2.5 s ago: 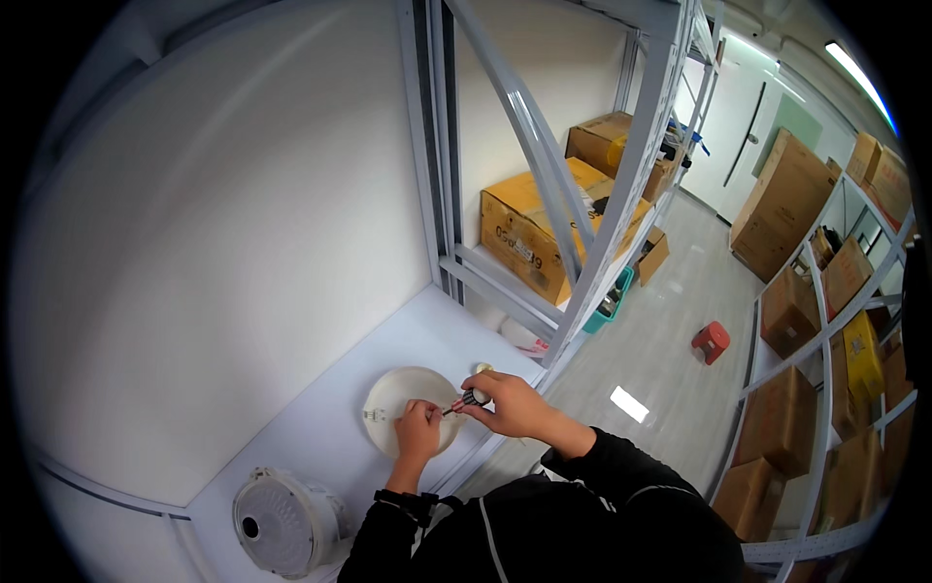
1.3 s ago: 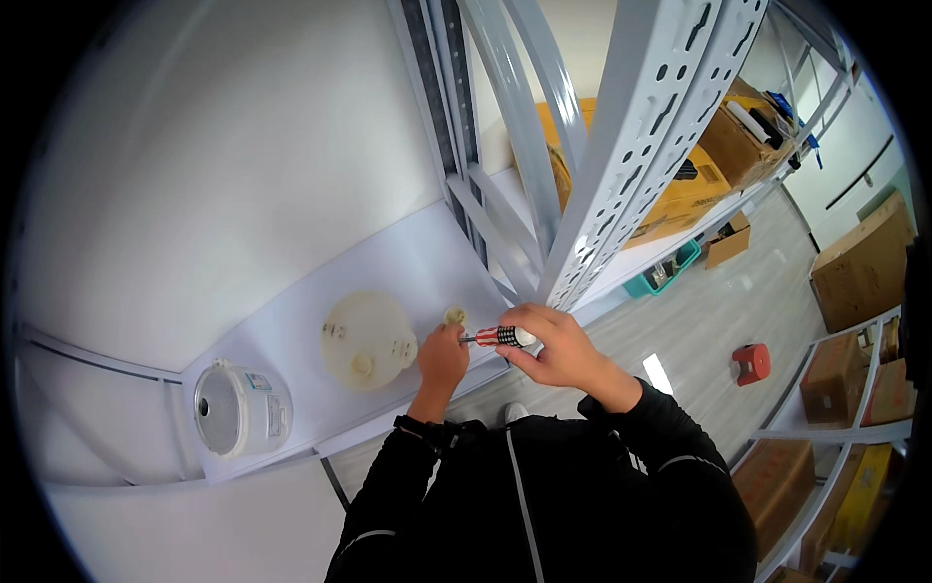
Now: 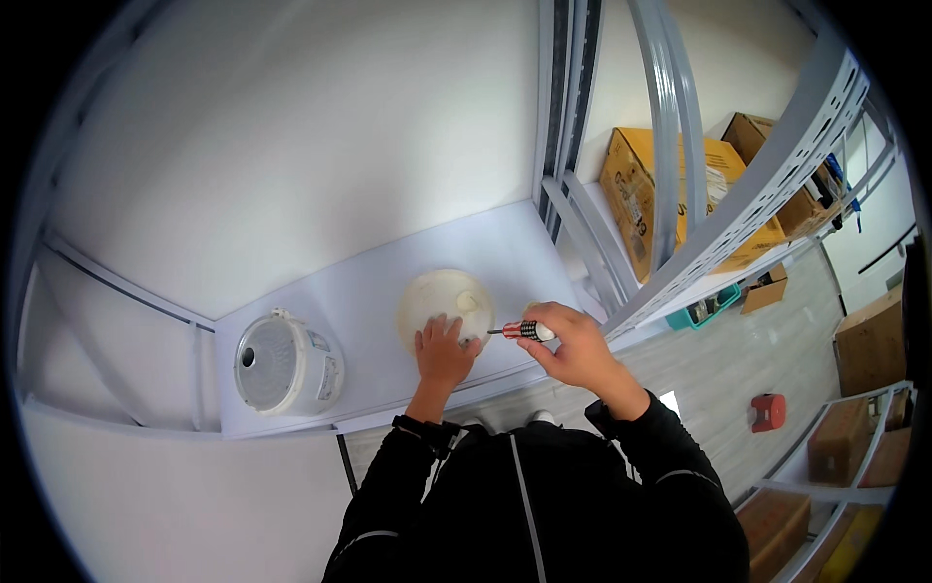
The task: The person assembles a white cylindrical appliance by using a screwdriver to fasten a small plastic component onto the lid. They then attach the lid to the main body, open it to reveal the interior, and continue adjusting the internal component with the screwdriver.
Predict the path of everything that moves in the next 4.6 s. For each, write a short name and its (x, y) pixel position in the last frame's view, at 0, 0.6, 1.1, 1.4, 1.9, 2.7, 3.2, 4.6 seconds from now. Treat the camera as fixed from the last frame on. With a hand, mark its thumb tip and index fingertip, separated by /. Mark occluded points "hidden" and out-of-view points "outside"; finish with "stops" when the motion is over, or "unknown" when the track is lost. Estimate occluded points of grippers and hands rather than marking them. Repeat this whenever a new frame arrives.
red, black and white screwdriver: (523, 331) (490, 335) (483, 337) (481, 338) (478, 335) (485, 335) (483, 338) (475, 340)
left hand: (475, 341)/(455, 320) (488, 356)/(465, 323) (490, 359)/(470, 323) (490, 360)/(471, 323) (489, 361)/(474, 323) (489, 366)/(477, 327) (489, 367)/(476, 344) (490, 367)/(472, 345)
right hand: (523, 341)/(529, 317) (490, 345)/(496, 321) (482, 346)/(492, 324) (482, 347)/(491, 324) (480, 341)/(486, 322) (493, 341)/(495, 321) (494, 339)/(494, 319) (479, 341)/(480, 322)

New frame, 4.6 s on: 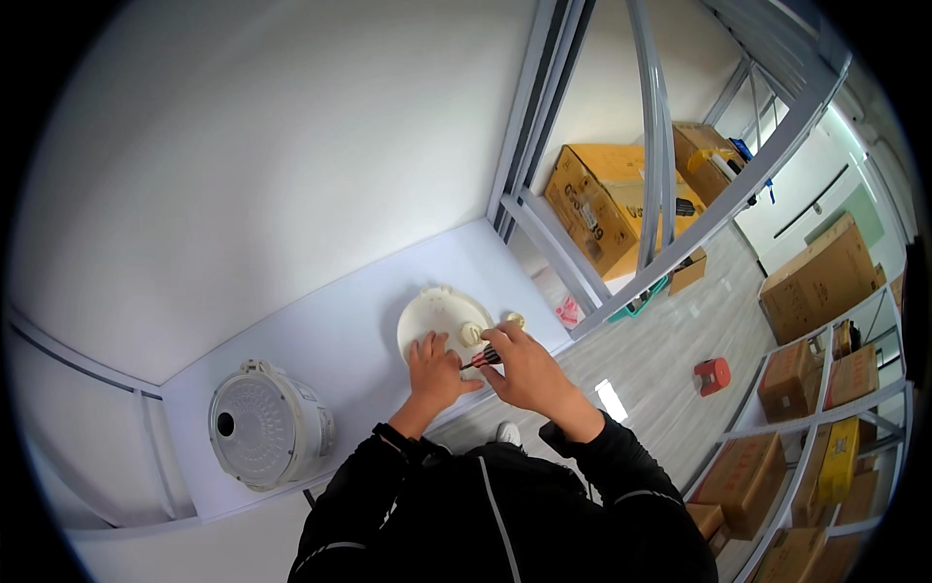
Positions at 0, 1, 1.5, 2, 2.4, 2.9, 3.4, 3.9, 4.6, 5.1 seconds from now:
red, black and white screwdriver: (485, 357) (491, 362) (496, 364) (496, 354) (484, 347) (497, 338) (514, 333) (559, 320) (611, 323) (606, 323)
left hand: (480, 385)/(456, 367) (480, 388)/(455, 365) (480, 388)/(453, 364) (465, 374)/(456, 366) (465, 364)/(467, 358) (466, 361)/(469, 360) (463, 365)/(454, 357) (494, 355)/(491, 352) (518, 345)/(518, 344) (501, 349)/(502, 326)
right hand: (490, 358)/(487, 339) (491, 369)/(491, 338) (493, 367)/(497, 340) (501, 358)/(501, 333) (480, 359)/(476, 332) (492, 347)/(491, 318) (510, 338)/(515, 312) (557, 326)/(570, 302) (609, 333)/(615, 308) (603, 332)/(609, 307)

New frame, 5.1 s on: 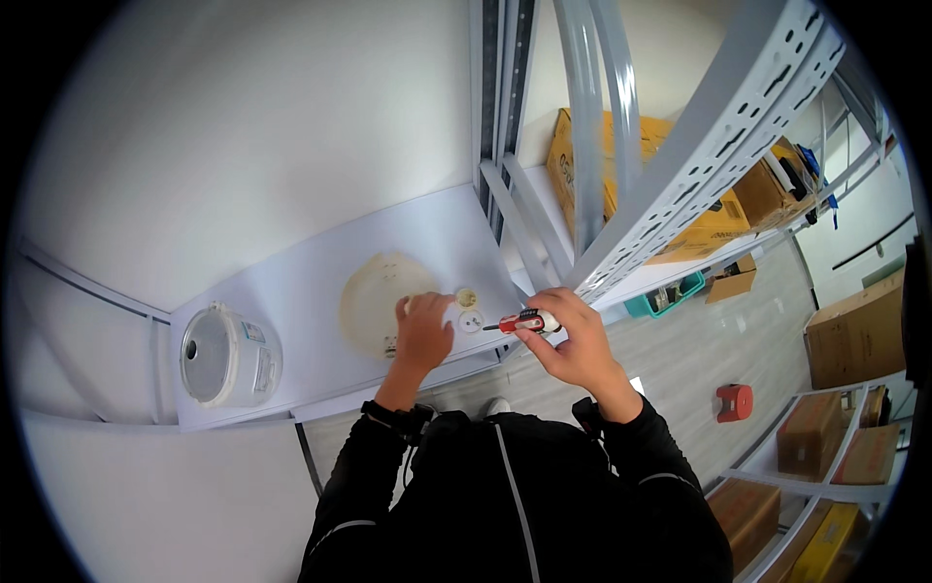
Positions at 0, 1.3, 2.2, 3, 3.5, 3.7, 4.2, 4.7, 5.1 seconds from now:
red, black and white screwdriver: (524, 322) (410, 329) (413, 333) (405, 330) (406, 331) (404, 332) (393, 324) (385, 325) (390, 331)
left hand: (446, 325)/(450, 301) (410, 354)/(413, 337) (418, 338)/(420, 334) (421, 345)/(421, 334) stops
right hand: (521, 332)/(530, 303) (414, 338)/(416, 311) (412, 342)/(420, 317) (407, 339)/(413, 313) (409, 340)/(412, 313) (406, 342)/(407, 316) (393, 335)/(388, 306) (387, 332)/(387, 307) (391, 325)/(397, 307)

